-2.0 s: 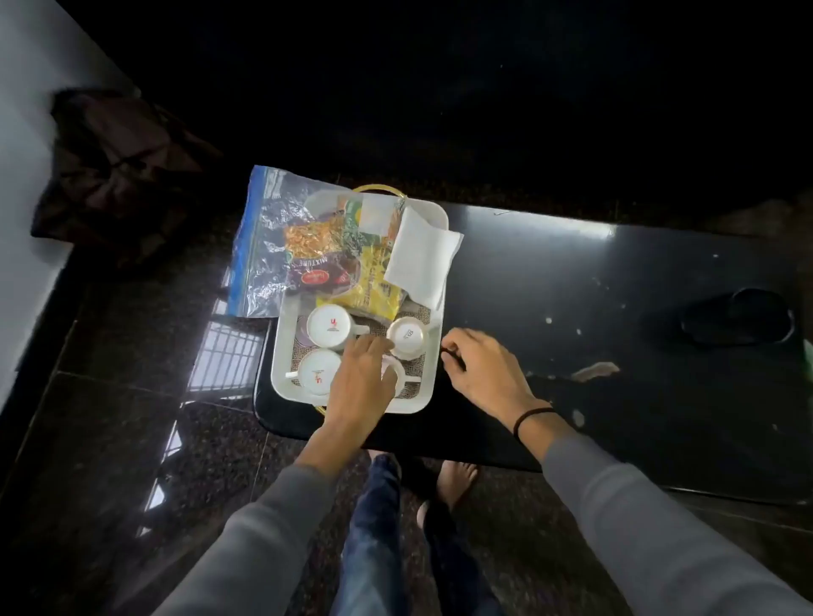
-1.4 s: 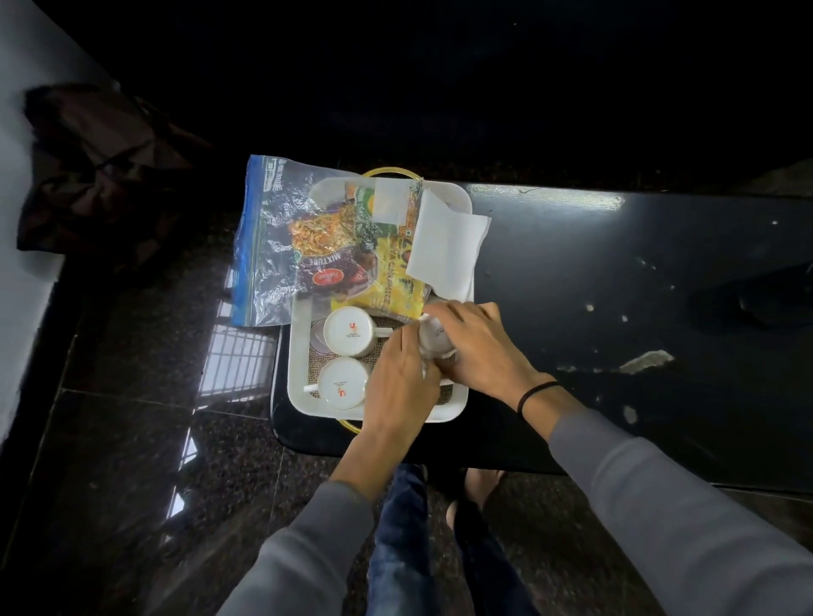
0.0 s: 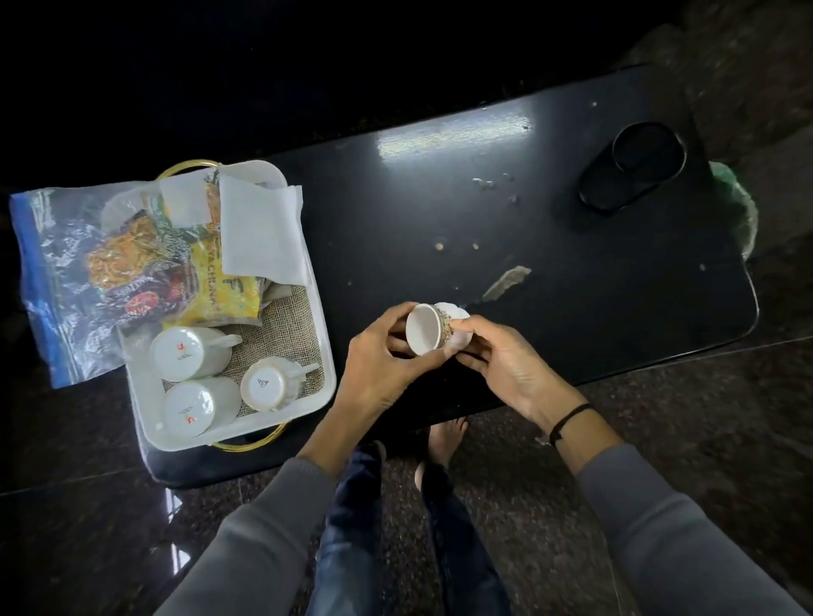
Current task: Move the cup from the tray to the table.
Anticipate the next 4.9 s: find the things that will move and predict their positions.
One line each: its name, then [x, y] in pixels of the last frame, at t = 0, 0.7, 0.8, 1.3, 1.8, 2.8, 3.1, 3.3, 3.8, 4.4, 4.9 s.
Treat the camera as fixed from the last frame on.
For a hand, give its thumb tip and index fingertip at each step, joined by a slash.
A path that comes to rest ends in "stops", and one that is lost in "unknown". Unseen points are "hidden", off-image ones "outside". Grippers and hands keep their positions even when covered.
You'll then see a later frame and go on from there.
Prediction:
small patterned white cup: [434, 329] [445, 342] stops
small patterned white cup: [271, 382] [271, 382] [271, 382] [271, 382] [274, 382] [417, 302] [542, 315] [567, 327] [545, 324] [537, 314] [534, 314]
left hand: [457, 343]/[426, 306] [445, 366]/[450, 307] [446, 364]/[450, 307] [401, 362]/[402, 297] [291, 401]/[266, 352] [387, 285]/[401, 287] [522, 293]/[523, 305] [550, 308]/[545, 319] [527, 315]/[529, 320] [525, 320]/[497, 303] [505, 321]/[500, 303]
right hand: [454, 324]/[439, 326] [467, 335]/[450, 332] [467, 335]/[452, 329] [457, 307]/[447, 295] [303, 377]/[294, 361] [456, 289]/[452, 289] [576, 309]/[571, 313] [600, 318]/[593, 325] [578, 316]/[567, 325] [577, 288]/[567, 321] [529, 283]/[529, 294]

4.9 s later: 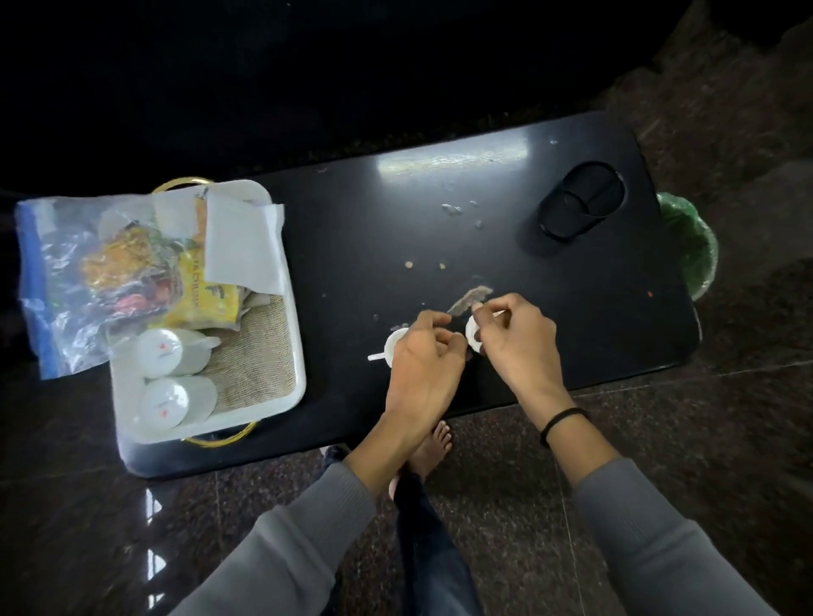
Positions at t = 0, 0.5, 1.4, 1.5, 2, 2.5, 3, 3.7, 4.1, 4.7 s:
plain white mug: [170, 352] [170, 352] [169, 344] [161, 339] [262, 278] [460, 259] [483, 279] stops
left hand: [454, 334]/[452, 318] [246, 339]/[242, 319] [180, 352]/[140, 315] [175, 348]/[135, 305] [260, 246]/[236, 246] [453, 228]/[453, 248] [465, 271]/[470, 278] [454, 258]/[456, 272] [357, 268]/[364, 272] [177, 405]/[171, 367]
right hand: [479, 302]/[480, 311] [258, 324]/[264, 331] [203, 340]/[191, 335] [193, 333]/[187, 330] [293, 265]/[291, 261] [495, 261]/[484, 271] [515, 278]/[508, 287] [522, 247]/[522, 263] [379, 253]/[384, 270] [195, 390]/[196, 380]

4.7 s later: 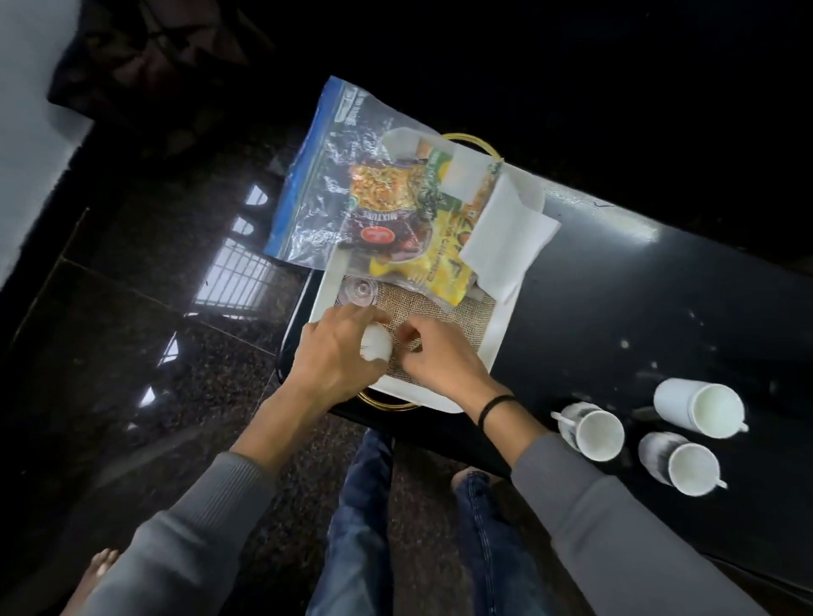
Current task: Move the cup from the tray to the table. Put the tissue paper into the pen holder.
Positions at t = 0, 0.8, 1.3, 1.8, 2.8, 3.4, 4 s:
plain white mug: [373, 342] [443, 328] [577, 354] [609, 368] [614, 360] [624, 361] [630, 367]
left hand: [380, 360]/[384, 316] [454, 319]/[430, 311] [557, 320]/[559, 339] [594, 353]/[581, 347] [593, 343]/[583, 343] [599, 345]/[576, 339] [539, 277]/[531, 276]
right hand: [400, 355]/[398, 341] [459, 303]/[442, 293] [597, 335]/[588, 331] [619, 333]/[606, 355] [640, 330]/[619, 350] [663, 358]/[647, 375] [584, 288]/[584, 297]

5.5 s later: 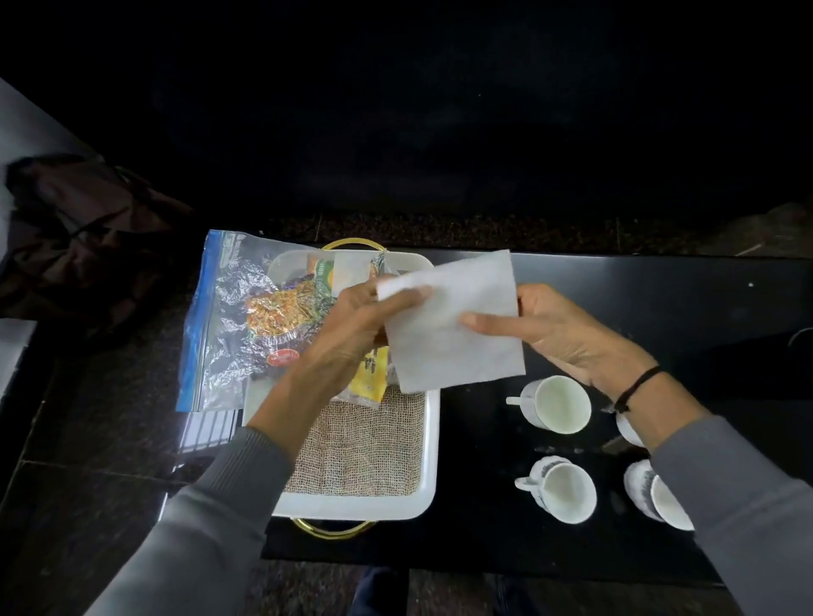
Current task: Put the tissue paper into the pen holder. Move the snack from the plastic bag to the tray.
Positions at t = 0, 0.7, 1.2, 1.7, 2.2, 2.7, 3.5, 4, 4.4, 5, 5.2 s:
white tissue paper: [452, 321] [578, 333] [770, 364] outside [774, 349] [795, 351] [809, 355] stops
clear zip bag with blue seal: [277, 324] [277, 324] [277, 324] [277, 324] [277, 324] [277, 324] [277, 324] [277, 324] [299, 320] [293, 331] [314, 332]
brown and orange snack packet: [283, 326] [283, 326] [283, 326] [283, 326] [283, 326] [283, 326] [283, 326] [283, 326] [283, 326] [301, 359] hidden
yellow soya chunks packet: [365, 372] [365, 372] [365, 372] [365, 372] [365, 372] [365, 372] [365, 372] [365, 372] [365, 372] [359, 387] [356, 403]
green and white snack packet: [343, 276] [343, 276] [343, 276] [343, 276] [343, 276] [343, 276] [343, 276] [343, 276] [343, 276] [314, 270] hidden
left hand: [427, 295]/[428, 294] [552, 322]/[551, 325] [737, 360]/[732, 363] [776, 381]/[782, 390] [761, 380]/[765, 388] [800, 381]/[808, 391] [540, 360]/[553, 364] [233, 318]/[241, 315] [199, 319]/[199, 331] [249, 325]/[239, 325] [279, 335]/[277, 334]
right hand: [468, 321]/[457, 304] [623, 348]/[611, 329] outside outside outside outside [590, 385]/[593, 386] [297, 326]/[303, 331] [259, 323]/[257, 328] [222, 287]/[252, 301] [244, 295]/[266, 307]

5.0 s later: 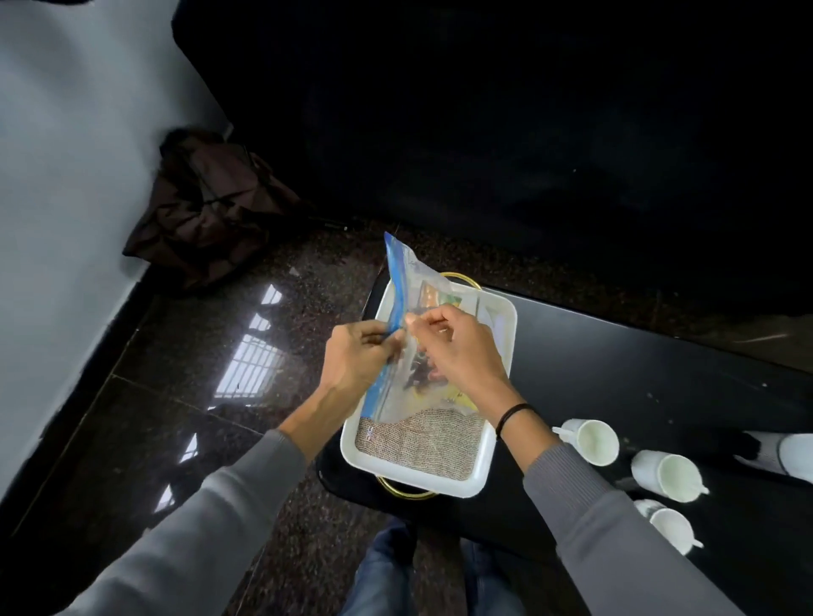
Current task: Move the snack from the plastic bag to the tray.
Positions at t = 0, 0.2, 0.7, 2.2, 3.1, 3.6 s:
clear zip bag with blue seal: [419, 343] [443, 350] [464, 361] [474, 382] [443, 389] [478, 462]
brown and orange snack packet: [427, 366] hidden hidden hidden [468, 382] [435, 445]
green and white snack packet: [441, 301] hidden hidden hidden [422, 372] [422, 481]
left hand: [405, 336]/[405, 337] [441, 354]/[441, 354] [483, 374]/[481, 371] [468, 384]/[478, 387] [322, 349]/[365, 383] [379, 351]/[383, 397]
right hand: [411, 314]/[417, 323] [438, 328]/[442, 336] [484, 345]/[476, 366] [496, 383]/[489, 394] [522, 368]/[483, 347] [501, 409]/[468, 430]

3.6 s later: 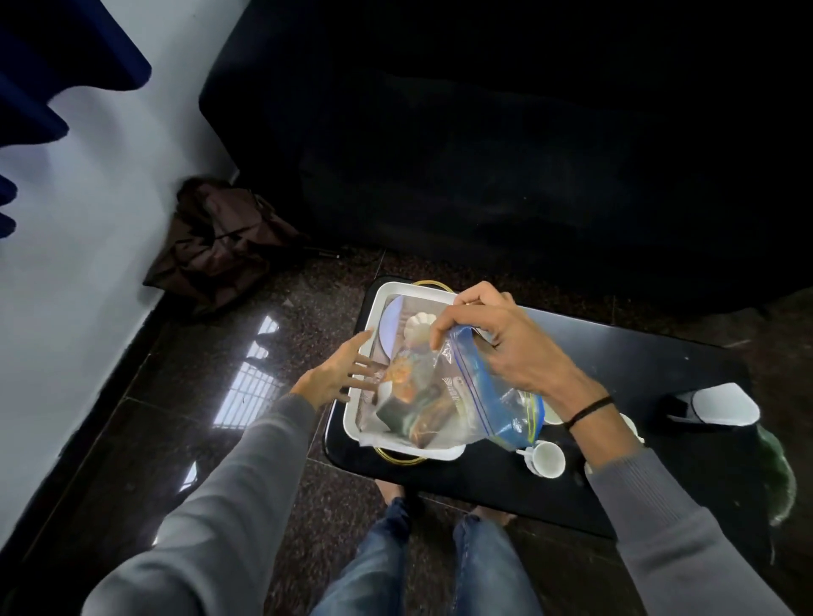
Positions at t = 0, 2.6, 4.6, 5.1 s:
clear zip bag with blue seal: [447, 394] [434, 357] [437, 387] [461, 405]
brown and orange snack packet: [415, 378] [430, 333] [432, 313] [432, 313]
yellow soya chunks packet: hidden [384, 335] [391, 366] [424, 362]
green and white snack packet: [409, 415] [388, 388] [395, 423] [412, 433]
left hand: [374, 330]/[378, 370] [377, 342]/[382, 361] [378, 375]/[388, 377] [388, 369]/[401, 378]
right hand: [454, 338]/[431, 347] [451, 320]/[447, 326] [467, 357]/[465, 351] unknown

